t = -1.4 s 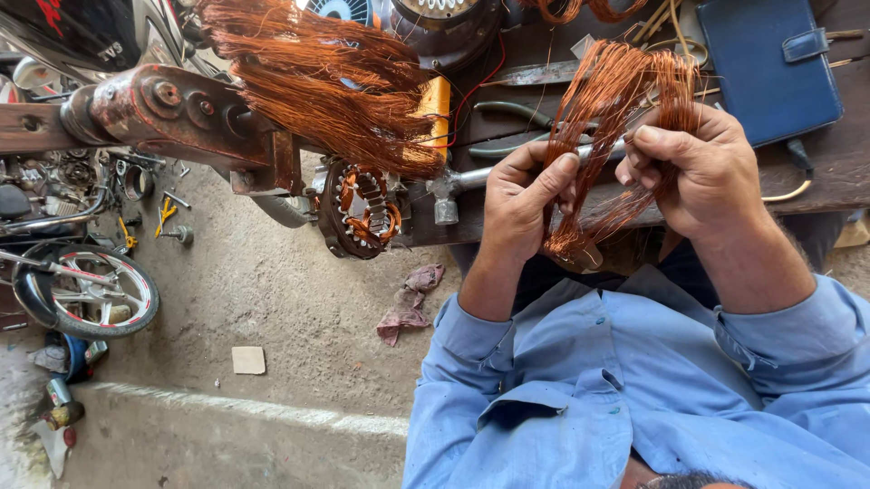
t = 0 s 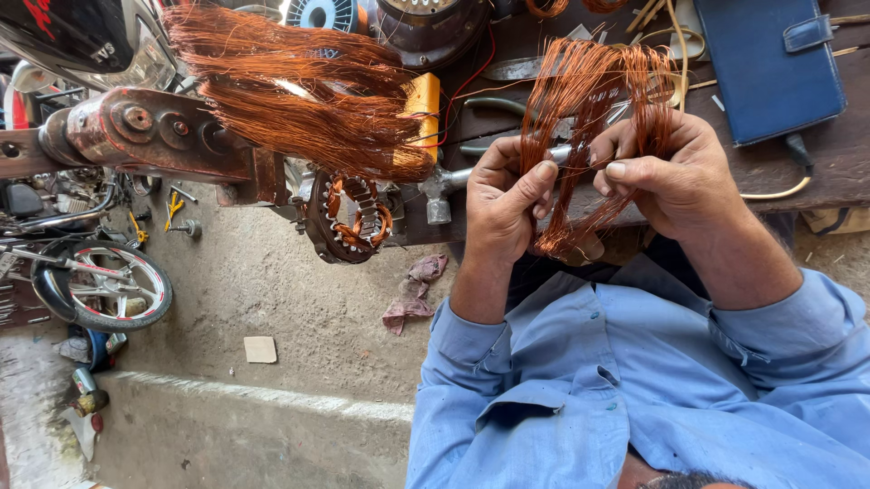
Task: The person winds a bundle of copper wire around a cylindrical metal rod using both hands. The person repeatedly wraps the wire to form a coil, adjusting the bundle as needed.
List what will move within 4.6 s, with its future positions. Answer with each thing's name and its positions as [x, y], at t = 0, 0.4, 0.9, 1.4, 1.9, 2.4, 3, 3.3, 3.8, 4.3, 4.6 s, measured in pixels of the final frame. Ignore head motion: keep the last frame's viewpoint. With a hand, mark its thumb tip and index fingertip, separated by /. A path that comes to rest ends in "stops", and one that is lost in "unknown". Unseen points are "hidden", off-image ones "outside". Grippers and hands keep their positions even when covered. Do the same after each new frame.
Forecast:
left hand: [544, 166]/[537, 147] [555, 174]/[546, 152] [562, 184]/[556, 160] [565, 187]/[558, 163] [575, 191]/[568, 163] [565, 182]/[558, 161] [575, 193]/[564, 169] [579, 198]/[567, 172] [566, 187]/[554, 164] [577, 192]/[565, 166] [569, 187]/[557, 163]
right hand: [617, 164]/[622, 153] [630, 161]/[624, 162] [592, 165]/[592, 159] [615, 153]/[600, 142] [612, 157]/[608, 148] [636, 154]/[629, 150] [633, 135]/[626, 145] [636, 131]/[635, 145] [647, 144]/[637, 144] [627, 142]/[627, 146] [634, 143]/[631, 146]

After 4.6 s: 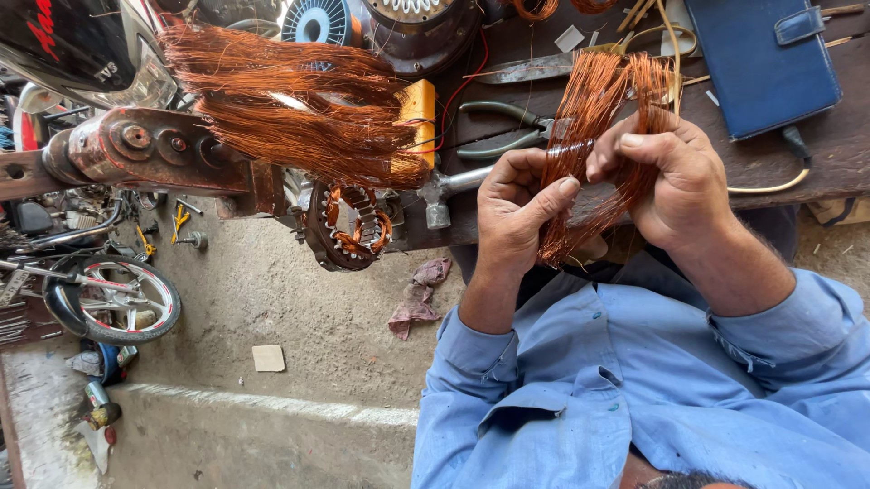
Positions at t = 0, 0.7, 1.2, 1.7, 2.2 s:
small copper wire coil: [585, 122] [586, 119] [593, 124] [590, 125] [588, 104]
right hand: [629, 139]/[626, 142] [639, 136]/[626, 139] [626, 122]/[624, 139] [620, 147]/[612, 144] [625, 138]/[620, 133]

